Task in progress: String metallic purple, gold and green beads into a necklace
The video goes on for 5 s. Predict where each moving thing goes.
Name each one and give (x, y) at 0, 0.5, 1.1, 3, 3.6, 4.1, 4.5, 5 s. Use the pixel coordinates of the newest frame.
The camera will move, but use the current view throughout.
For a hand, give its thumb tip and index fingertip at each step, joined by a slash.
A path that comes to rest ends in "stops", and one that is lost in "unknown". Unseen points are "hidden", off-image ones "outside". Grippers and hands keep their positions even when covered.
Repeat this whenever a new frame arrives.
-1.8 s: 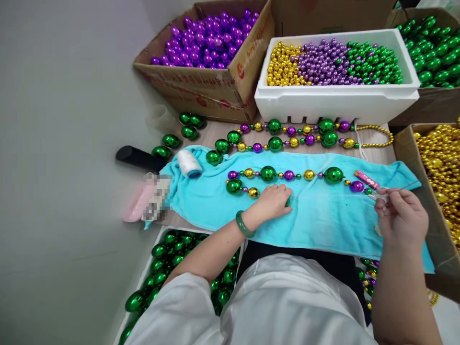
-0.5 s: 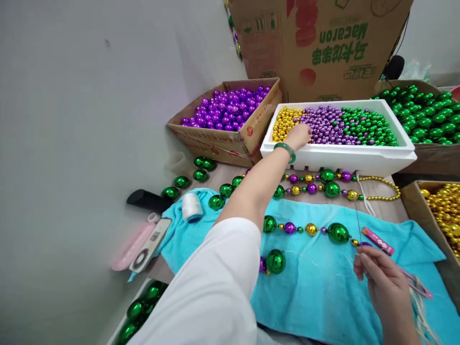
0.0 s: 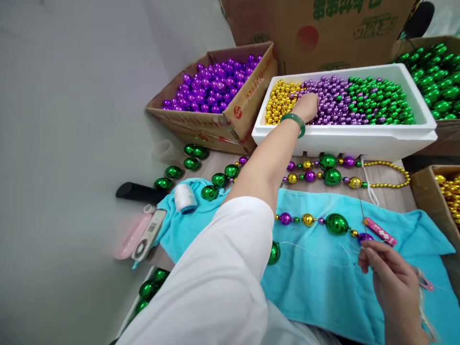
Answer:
long beading needle with thread: (363, 218) (339, 209) (338, 224) (396, 204) (331, 253) (324, 256) (321, 253) (319, 251)
small light purple bead: hidden (321, 176) (314, 191) hidden (345, 278) (335, 272) (332, 269) (330, 265)
large gold bead: hidden hidden hidden outside (292, 216) (299, 236) stops
left hand: (311, 111)/(317, 110) (319, 173)/(325, 171) (311, 187)/(321, 182) outside (281, 211)/(299, 207) (296, 239)/(301, 219) (295, 244)/(298, 220) (295, 246)/(300, 220)
right hand: (368, 253)/(364, 244) (361, 255)/(356, 248) (360, 266)/(354, 260) (363, 261)/(353, 255) (352, 296)/(347, 287) (343, 290)/(337, 282) (339, 283)/(333, 277) (338, 278)/(333, 272)

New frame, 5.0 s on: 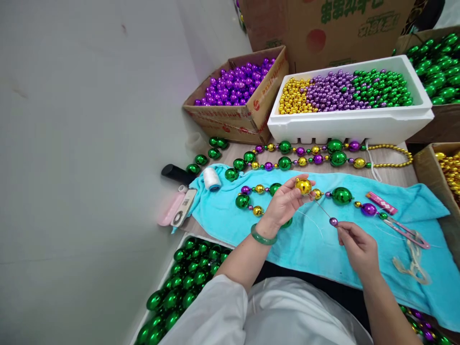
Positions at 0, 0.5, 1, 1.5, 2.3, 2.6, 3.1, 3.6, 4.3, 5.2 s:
long beading needle with thread: (324, 211) (343, 189) (356, 187) (365, 187) (331, 191) (330, 191) (326, 191) (326, 192) (342, 184) hidden
small light purple bead: (333, 221) (352, 211) (366, 210) (374, 208) (345, 215) (344, 215) (341, 214) (341, 214) (350, 199) hidden
large gold bead: (304, 187) (348, 199) (360, 199) (369, 198) (339, 204) (338, 204) (334, 204) (333, 204) (344, 188) hidden
small green bead: hidden hidden hidden hidden (315, 159) (314, 158) (310, 160) (311, 161) (339, 176) hidden
left hand: (303, 190)/(307, 177) (330, 146)/(337, 135) (370, 89)/(375, 90) (377, 84)/(380, 84) (313, 157)/(315, 154) (312, 158)/(311, 155) (309, 161)/(308, 155) (310, 162)/(307, 156) (296, 132)/(297, 128) (261, 84)/(261, 81)
right hand: (339, 229)/(336, 227) (354, 217)/(349, 218) (368, 215)/(362, 212) (374, 216)/(372, 212) (349, 224)/(346, 221) (348, 224)/(345, 221) (345, 223)/(341, 221) (345, 223)/(341, 221) (351, 205)/(349, 206) unknown

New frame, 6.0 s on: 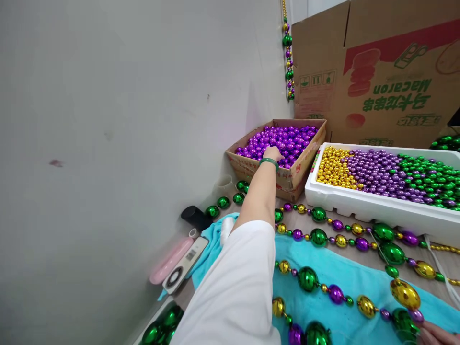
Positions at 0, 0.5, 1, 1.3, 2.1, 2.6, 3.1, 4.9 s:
long beading needle with thread: hidden (407, 313) (403, 341) outside (402, 339) (403, 337) outside (436, 309)
large gold bead: hidden (410, 326) outside outside outside outside outside outside
small green bead: hidden (392, 296) (387, 320) (387, 323) (385, 319) (385, 318) (393, 338) outside
large purple bead: hidden (336, 214) (361, 269) (361, 269) (383, 300) (387, 302) (388, 320) outside
left hand: (284, 158)/(278, 153) (338, 205)/(338, 196) (352, 264)/(373, 274) (355, 265)/(372, 276) (406, 330)/(387, 290) (416, 338)/(394, 295) (424, 338)/(430, 339) unknown

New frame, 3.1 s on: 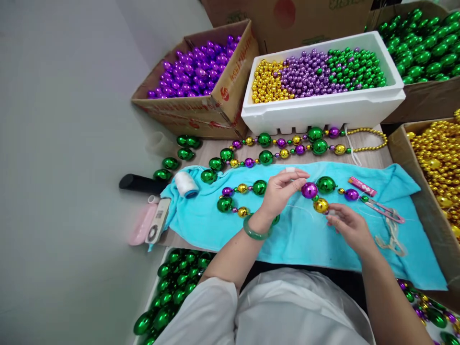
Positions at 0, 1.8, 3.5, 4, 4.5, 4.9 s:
long beading needle with thread: (315, 198) (328, 167) hidden hidden (321, 171) (326, 188)
small light purple bead: (330, 214) (302, 219) stops
large gold bead: (321, 205) (311, 215) stops
small green bead: (315, 198) (320, 213) stops
large purple bead: (309, 190) (329, 213) stops
small gold bead: hidden hidden hidden hidden (340, 188) (338, 202)
large green bead: (162, 175) (162, 175) (162, 175) (189, 176) (222, 177) (255, 177)
right hand: (329, 215)/(328, 208) (338, 196)/(334, 195) unknown

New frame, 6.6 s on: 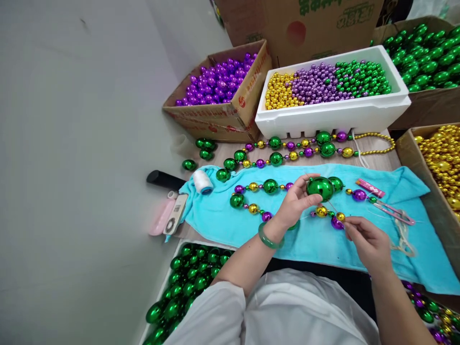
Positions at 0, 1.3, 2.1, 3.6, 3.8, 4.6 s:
long beading needle with thread: (333, 208) (364, 177) (357, 173) (357, 175) (363, 171) hidden
large green bead: (320, 189) (350, 207) stops
small light purple bead: hidden hidden hidden (373, 189) (365, 184) hidden
left hand: (323, 197)/(319, 177) (383, 156)/(374, 169) (316, 98)/(318, 96) (395, 150)/(402, 114) outside outside
right hand: (344, 225)/(342, 223) (366, 196)/(362, 197) (365, 199)/(360, 197) (374, 197)/(367, 199) (370, 190)/(363, 190) unknown

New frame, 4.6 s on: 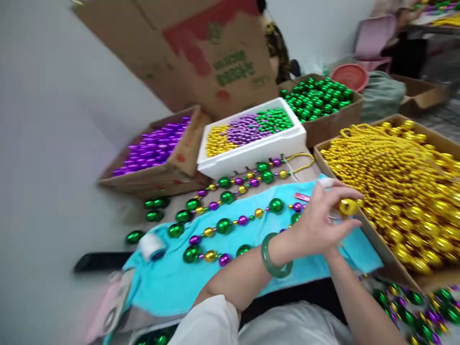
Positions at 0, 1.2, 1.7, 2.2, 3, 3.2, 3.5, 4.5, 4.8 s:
long beading needle with thread: hidden (275, 213) (268, 213) (274, 214) (298, 190) (296, 187) (300, 187) (273, 211) (270, 215)
small light purple bead: hidden (283, 224) (280, 224) (281, 222) (307, 210) (304, 204) (307, 205) (290, 234) (288, 238)
large gold bead: (348, 207) (247, 190) (237, 195) (258, 205) (303, 201) (300, 197) (304, 197) (282, 223) (279, 227)
small green bead: hidden hidden hidden hidden hidden hidden hidden (241, 190) (232, 196)
left hand: (361, 224)/(362, 203) (252, 205)/(264, 199) (234, 202)/(242, 190) (261, 218)/(261, 199) (260, 134)/(265, 133) (271, 127)/(274, 126) (290, 127)/(293, 126) (238, 189)/(240, 184) (230, 198)/(229, 184)

